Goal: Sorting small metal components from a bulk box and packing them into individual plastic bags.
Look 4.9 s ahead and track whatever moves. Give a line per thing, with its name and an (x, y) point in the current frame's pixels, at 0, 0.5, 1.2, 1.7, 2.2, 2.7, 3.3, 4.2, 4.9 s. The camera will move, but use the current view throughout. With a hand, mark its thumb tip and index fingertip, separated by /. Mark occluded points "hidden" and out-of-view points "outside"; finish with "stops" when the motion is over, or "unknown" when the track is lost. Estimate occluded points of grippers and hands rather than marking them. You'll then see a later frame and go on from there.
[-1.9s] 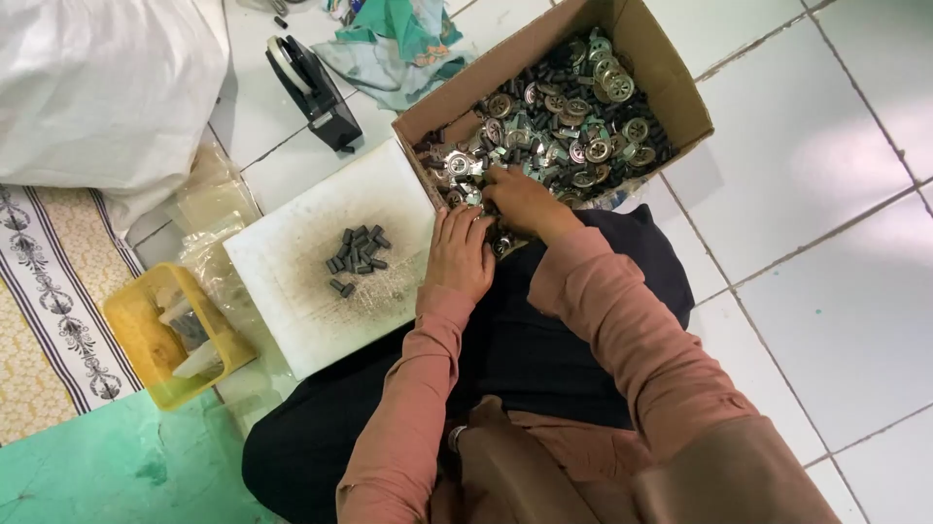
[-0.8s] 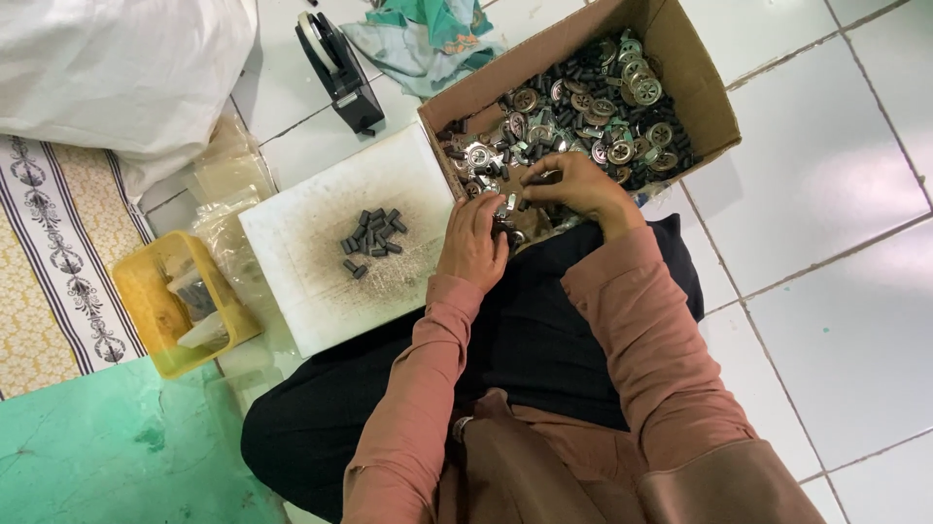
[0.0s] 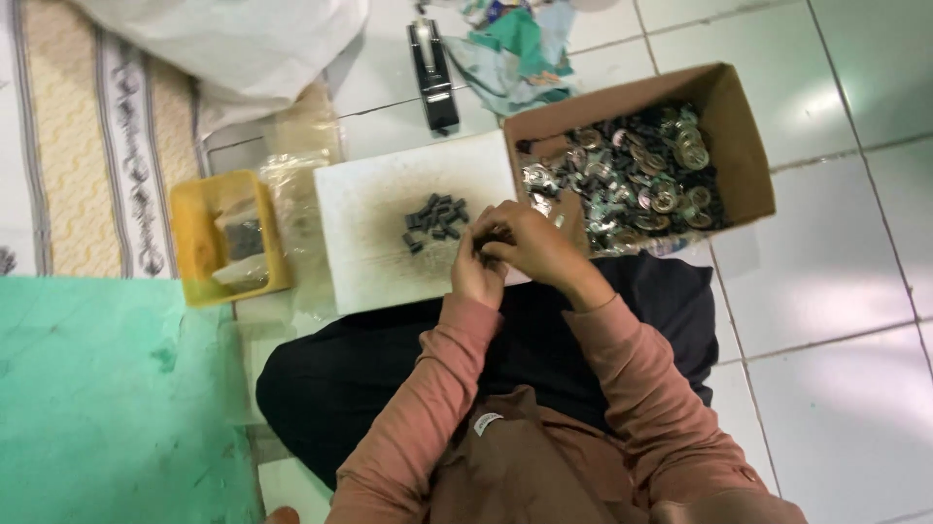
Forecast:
pile of small black cylinders: (436, 220) (436, 220) (436, 220) (444, 223) (440, 219) (436, 218) (454, 211) (444, 217) (454, 208)
handful of small black cylinders: (485, 246) (368, 242) (372, 239) hidden hidden hidden hidden hidden hidden
left hand: (466, 227)/(486, 213) (371, 244)/(366, 220) (370, 239)/(354, 211) (382, 234)/(372, 207) (368, 234)/(354, 209) (377, 232)/(369, 205) (360, 234)/(351, 211) (379, 236)/(367, 211) (410, 259)/(372, 210)
right hand: (480, 254)/(476, 235) (389, 232)/(373, 231) (385, 234)/(368, 217) (417, 226)/(408, 217) (391, 241)/(395, 217) (441, 210)/(442, 180) (390, 257)/(382, 243) (413, 248)/(404, 233) (400, 243)/(392, 236)

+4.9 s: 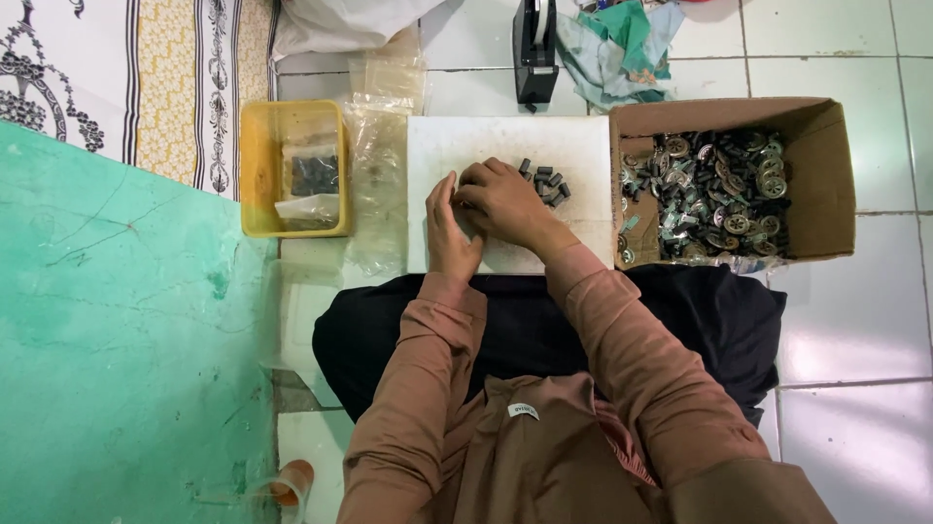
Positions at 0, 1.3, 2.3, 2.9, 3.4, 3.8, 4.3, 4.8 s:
pile of small black cylinders: (536, 186) (525, 199) (519, 202) (514, 200) (510, 201) (513, 202) (491, 203) (491, 203)
left hand: (474, 230)/(455, 170) (533, 232)/(513, 164) (517, 181)/(522, 147) (505, 175)/(519, 144) (490, 182)/(514, 143) (511, 175)/(518, 144) (481, 188)/(470, 155) (485, 196)/(472, 160)
right hand: (468, 211)/(463, 202) (565, 177)/(544, 155) (566, 188)/(560, 168) (568, 187)/(563, 168) (573, 184)/(564, 167) (578, 184)/(562, 167) (579, 178)/(571, 161) (613, 188)/(612, 168)

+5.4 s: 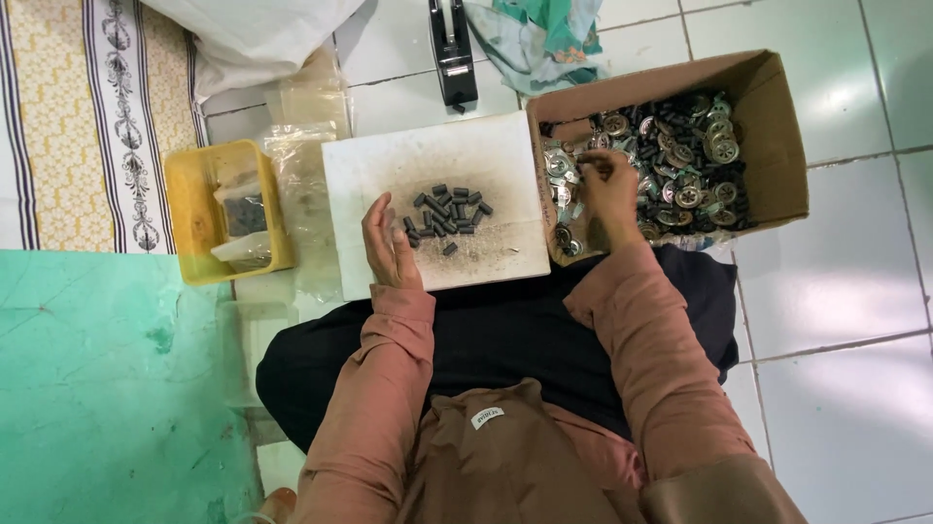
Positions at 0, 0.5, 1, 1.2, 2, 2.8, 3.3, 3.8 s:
pile of small black cylinders: (448, 214) (448, 214) (434, 219) (433, 218) (427, 216) (457, 211) stops
left hand: (392, 227)/(380, 193) (370, 234)/(367, 198) (371, 231)/(369, 199) (374, 231)/(370, 199) (380, 230)/(373, 198) (460, 238)/(417, 190) (459, 237)/(429, 190) (467, 240)/(426, 190)
right hand: (582, 168)/(579, 157) (415, 215)/(403, 204) (405, 217)/(395, 210) (399, 214)/(386, 207) (407, 210)/(388, 212) (487, 211)/(470, 189) (486, 229)/(475, 191) (474, 242)/(473, 197)

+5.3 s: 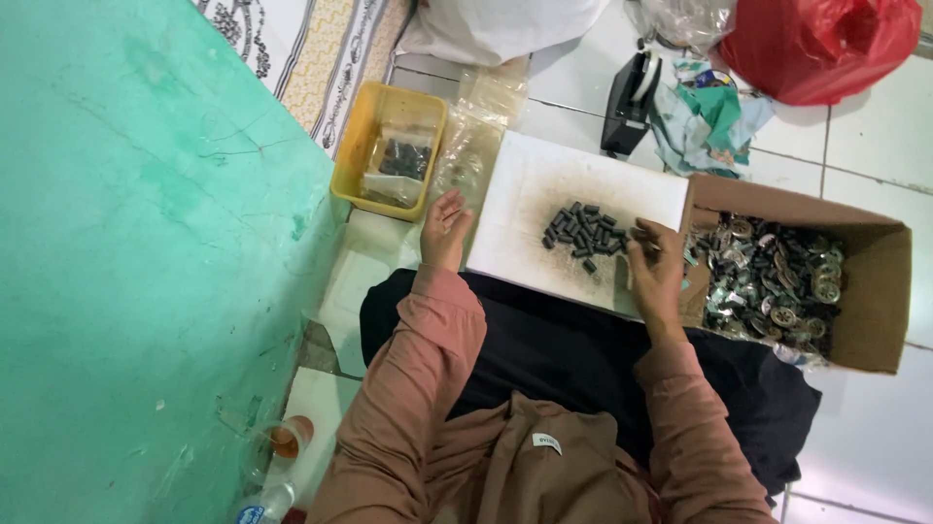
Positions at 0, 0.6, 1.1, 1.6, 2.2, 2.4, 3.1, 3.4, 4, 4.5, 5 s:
pile of small black cylinders: (585, 233) (585, 233) (598, 248) (601, 251) (580, 246) (575, 245) (563, 245) stops
left hand: (471, 207)/(456, 189) (542, 236)/(518, 182) (605, 289)/(609, 212) (610, 267)/(619, 232) (594, 262)/(602, 233) (590, 266)/(598, 217) (580, 265)/(575, 204) stops
right hand: (630, 243)/(634, 221) (617, 254)/(621, 229) (618, 260)/(617, 229) (630, 252)/(627, 238) (631, 256)/(640, 235) (612, 258)/(623, 214) (610, 259)/(606, 233) (605, 255)/(606, 235) (603, 257)/(608, 228) (579, 242)/(578, 226) (612, 242)/(614, 231)

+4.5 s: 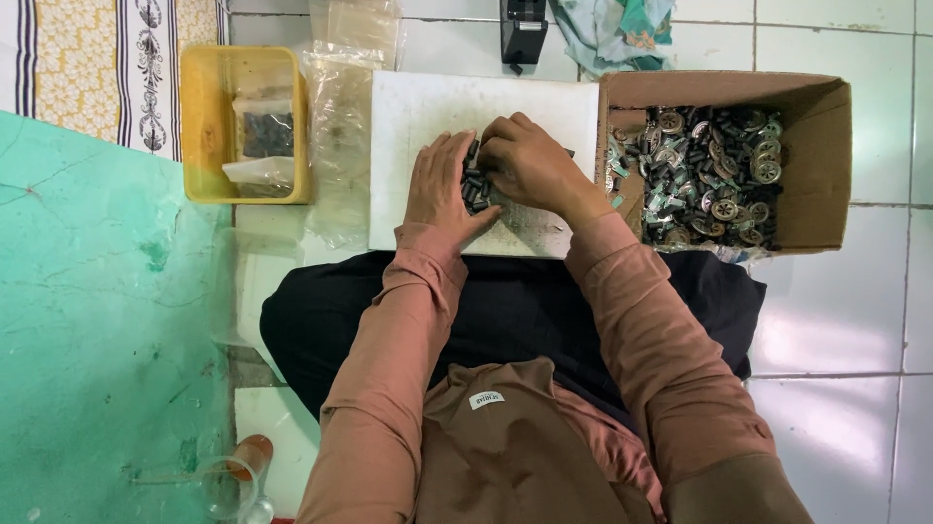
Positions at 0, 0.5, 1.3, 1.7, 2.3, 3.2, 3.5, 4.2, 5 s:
left hand: (503, 206)/(476, 131) (505, 206)/(474, 132) (469, 183)/(467, 133) (466, 185)/(463, 132) (468, 185)/(461, 132) (463, 179)/(460, 129) (464, 182)/(458, 128) (451, 170)/(446, 122) (456, 173)/(444, 126)
right hand: (494, 177)/(487, 159) (532, 169)/(531, 154) (493, 204)/(495, 183) (494, 203)/(497, 177) (552, 138)/(529, 121) (493, 202)/(497, 178) (512, 200)/(511, 179) (479, 175)/(471, 153) (506, 164)/(503, 150)

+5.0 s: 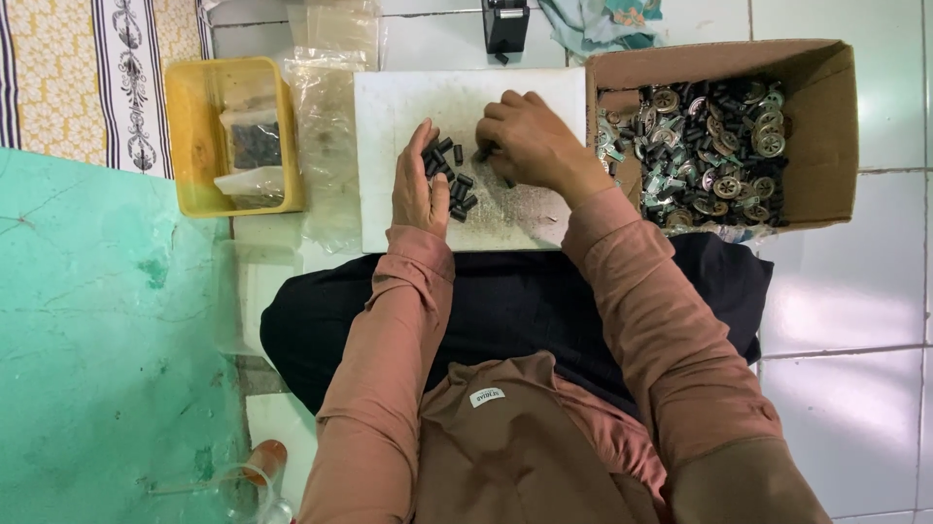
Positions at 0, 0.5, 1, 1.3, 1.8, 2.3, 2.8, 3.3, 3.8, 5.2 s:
left hand: (442, 172)/(427, 126) (436, 170)/(419, 126) (434, 173)/(415, 127) (431, 172)/(412, 126) (424, 168)/(408, 122) (425, 168)/(409, 123) (427, 166)/(408, 121) (426, 168)/(408, 122) (422, 167)/(404, 120) (414, 168)/(392, 120)
right hand: (494, 158)/(490, 145) (481, 147)/(475, 138) (456, 158)/(449, 144) (487, 154)/(482, 140) (480, 207)/(467, 181) (474, 212)/(466, 188) (471, 207)/(472, 183) (472, 201)/(465, 184) (464, 194)/(469, 180) (451, 173)/(454, 162)

